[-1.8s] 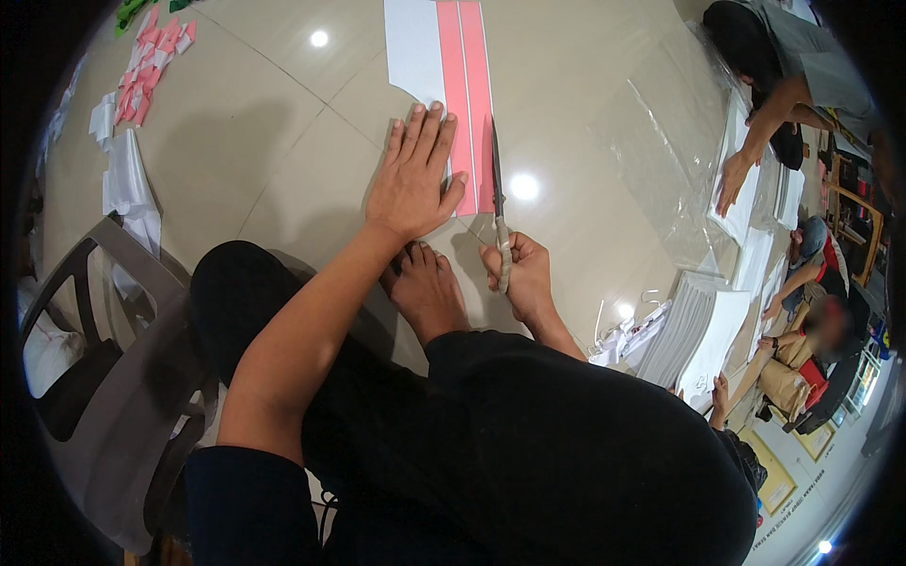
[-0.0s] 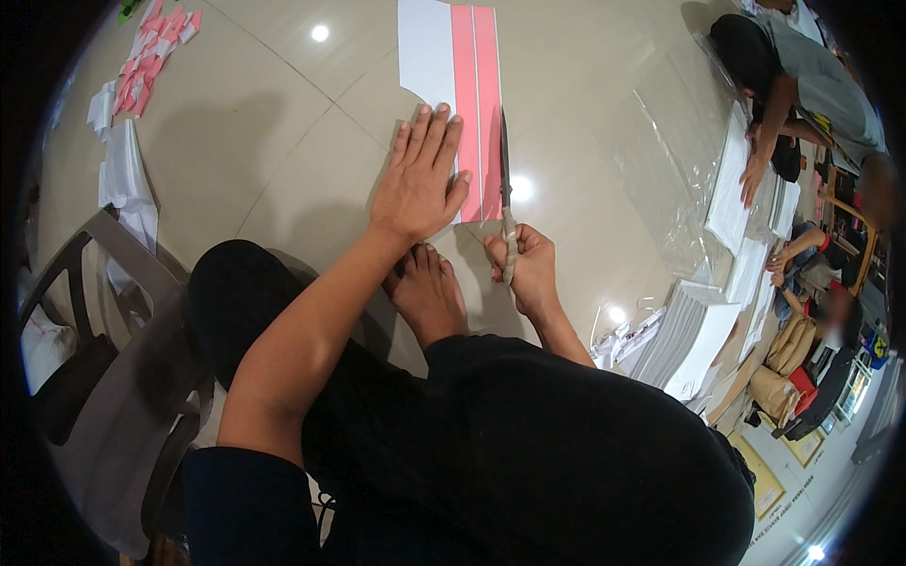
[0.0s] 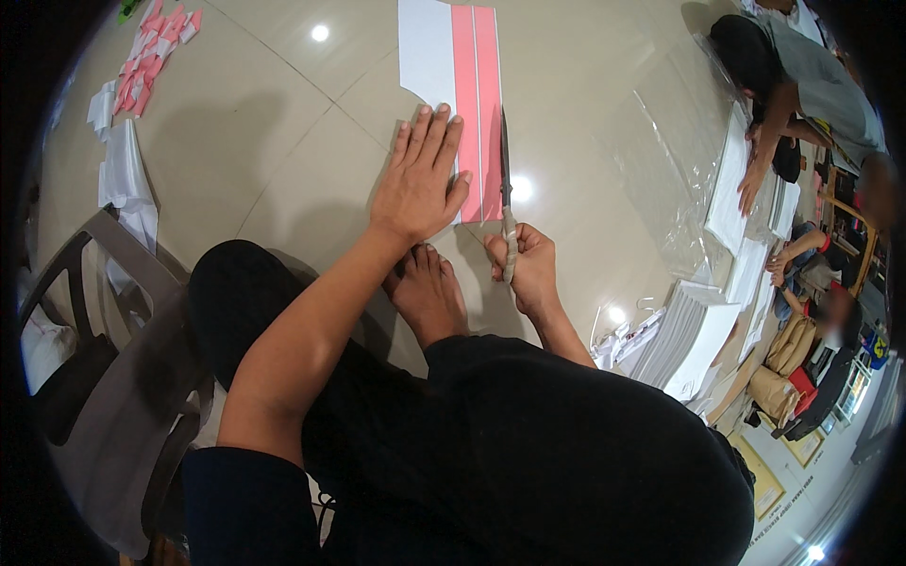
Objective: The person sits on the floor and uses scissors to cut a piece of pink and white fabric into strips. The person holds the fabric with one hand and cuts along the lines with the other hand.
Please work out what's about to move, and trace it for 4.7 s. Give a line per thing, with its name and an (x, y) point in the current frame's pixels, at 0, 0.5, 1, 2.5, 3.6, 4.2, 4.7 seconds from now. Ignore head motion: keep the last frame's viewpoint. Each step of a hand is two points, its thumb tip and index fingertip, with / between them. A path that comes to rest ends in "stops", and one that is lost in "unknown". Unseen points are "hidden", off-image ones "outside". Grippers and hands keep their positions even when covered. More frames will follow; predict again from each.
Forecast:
large scissors with wrapped handles: (507, 200) (506, 197) (504, 198) (500, 193) (496, 188) (490, 182) (488, 175)
pink and white fabric piece: hidden (453, 102) (452, 102) (447, 105) (442, 108) (437, 108) (435, 106)
right hand: (486, 235)/(497, 246) (486, 234)/(496, 244) (484, 236)/(498, 248) (480, 232)/(496, 241) (475, 226)/(488, 236) (471, 220)/(484, 228) (468, 215)/(482, 221)

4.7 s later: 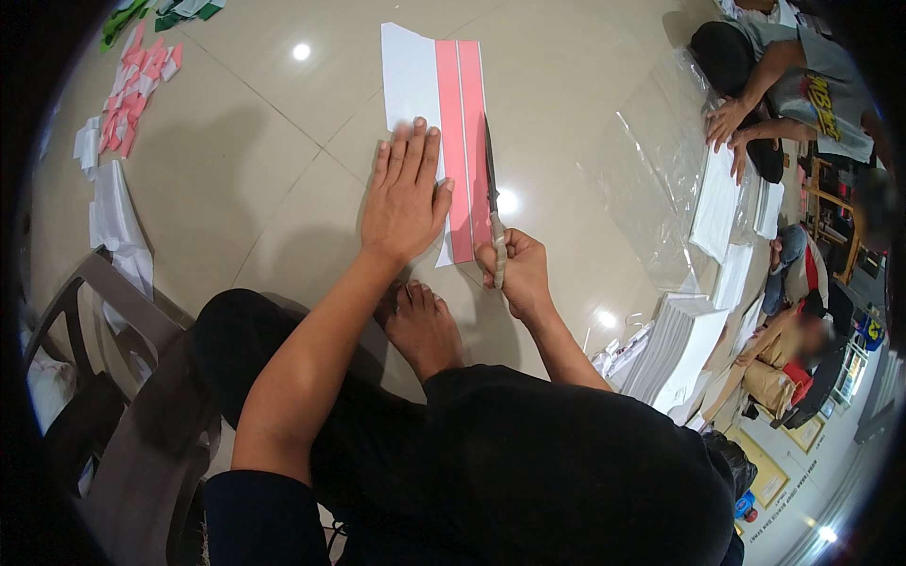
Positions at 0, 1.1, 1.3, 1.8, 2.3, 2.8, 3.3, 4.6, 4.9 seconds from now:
large scissors with wrapped handles: (494, 205) (491, 197) (490, 190) (487, 188) (486, 181) (484, 172) (483, 164) (477, 155) (474, 153)
right hand: (475, 245)/(488, 251) (473, 235)/(483, 244) (471, 228)/(486, 236) (469, 226)/(483, 233) (467, 218)/(480, 226) (464, 208)/(478, 218) (463, 199)/(476, 211) (458, 190)/(472, 203) (457, 189)/(471, 202)

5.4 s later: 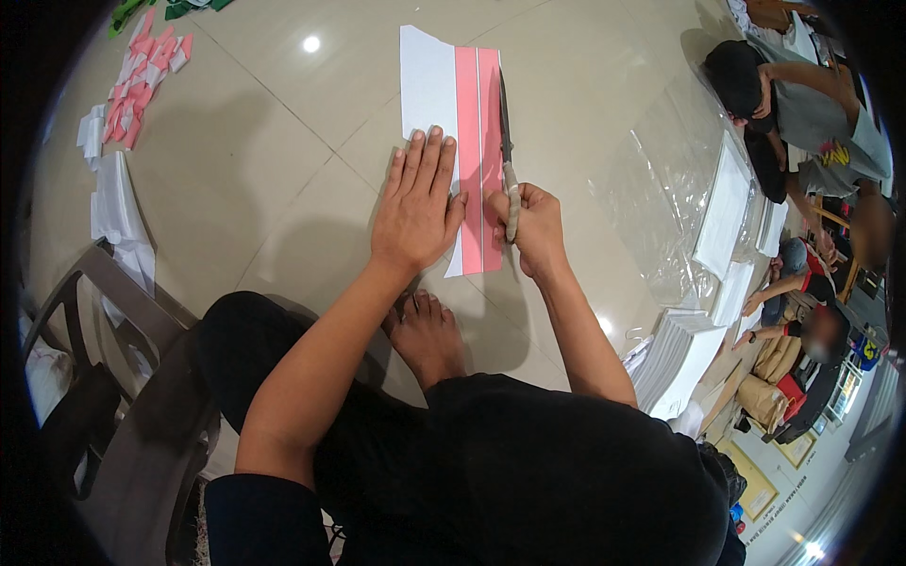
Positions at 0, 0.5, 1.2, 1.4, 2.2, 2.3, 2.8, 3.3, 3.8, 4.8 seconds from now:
large scissors with wrapped handles: (508, 156) (507, 153) (505, 145) (504, 144) (503, 136) (503, 136) (503, 130) (505, 129) (504, 130) (513, 199)
right hand: (485, 192)/(498, 204) (485, 188)/(499, 203) (483, 177)/(495, 192) (482, 178)/(495, 192) (481, 169)/(492, 184) (481, 168)/(493, 183) (482, 165)/(492, 178) (484, 166)/(494, 179) (483, 165)/(495, 177) (493, 236)/(510, 246)

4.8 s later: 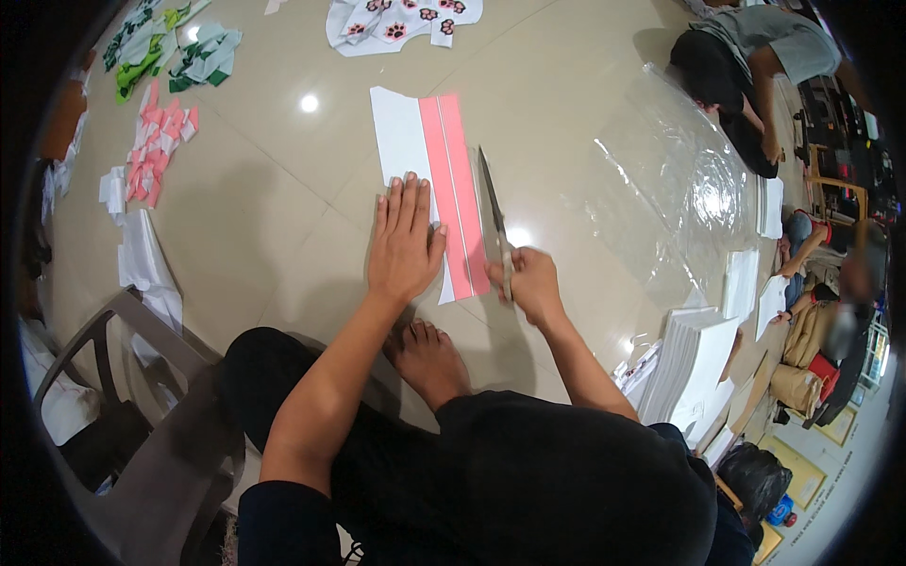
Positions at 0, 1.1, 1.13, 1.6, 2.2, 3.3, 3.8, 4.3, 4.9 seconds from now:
large scissors with wrapped handles: (500, 228) (564, 386) (561, 381) (525, 363) (510, 342) stops
pink and white fabric piece: (432, 185) (454, 176) (454, 176) (453, 173) (456, 176) (460, 181) hidden hidden hidden
left hand: (440, 226)/(422, 183) (462, 268)/(461, 221) (460, 267)/(455, 218) (467, 272)/(455, 218) stops
right hand: (486, 264)/(503, 271) (548, 409)/(552, 415) (549, 408)/(552, 414) (514, 396)/(537, 404) (504, 375)/(517, 378) (500, 371)/(512, 375) stops

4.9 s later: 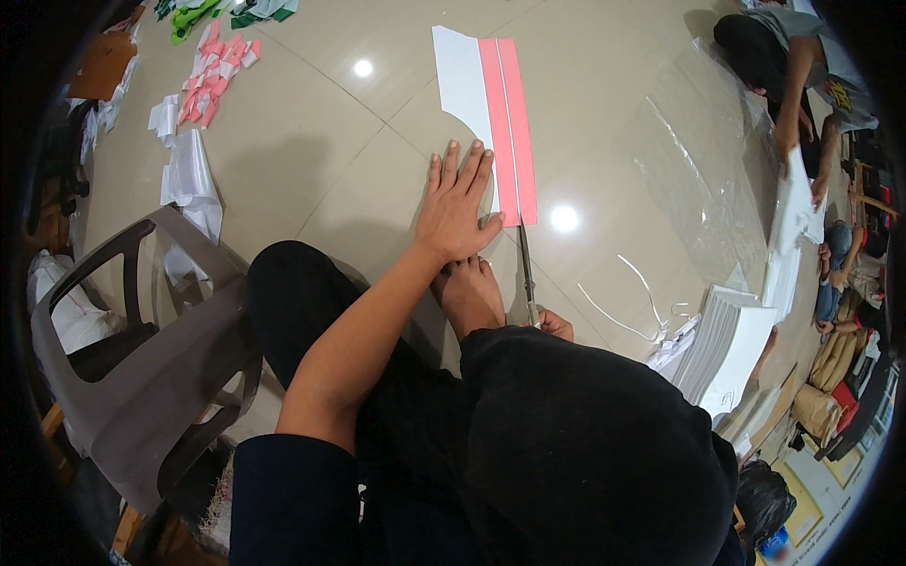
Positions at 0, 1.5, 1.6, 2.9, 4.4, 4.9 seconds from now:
large scissors with wrapped handles: (529, 290) (527, 279) (527, 279) (526, 268) (527, 260) (527, 254)
right hand: (515, 322)/(531, 330) (514, 315)/(525, 322) (514, 315)/(524, 322) (513, 306)/(523, 312) (513, 295)/(525, 301) (513, 289)/(525, 296)

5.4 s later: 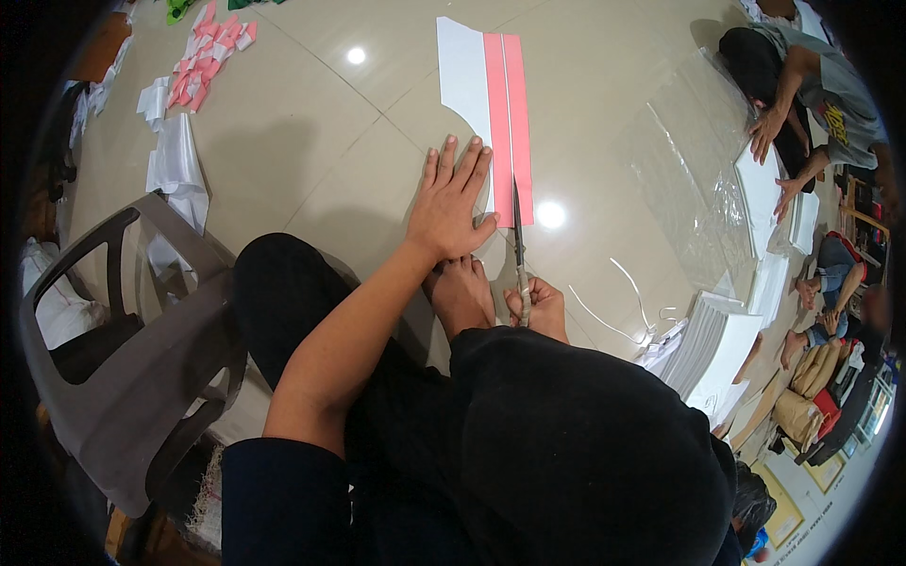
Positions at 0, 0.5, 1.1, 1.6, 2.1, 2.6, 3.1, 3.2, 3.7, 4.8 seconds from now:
large scissors with wrapped handles: (520, 255) (518, 243) (518, 245) (518, 234) (519, 232) (518, 226) (518, 219) (519, 218) (519, 209) (517, 198)
right hand: (503, 290)/(515, 298) (502, 279)/(513, 286) (502, 279)/(514, 287) (501, 270)/(512, 276) (502, 267)/(514, 276) (501, 261)/(512, 270) (501, 253)/(512, 261) (501, 253)/(512, 262) (503, 243)/(512, 251) (500, 232)/(508, 239)

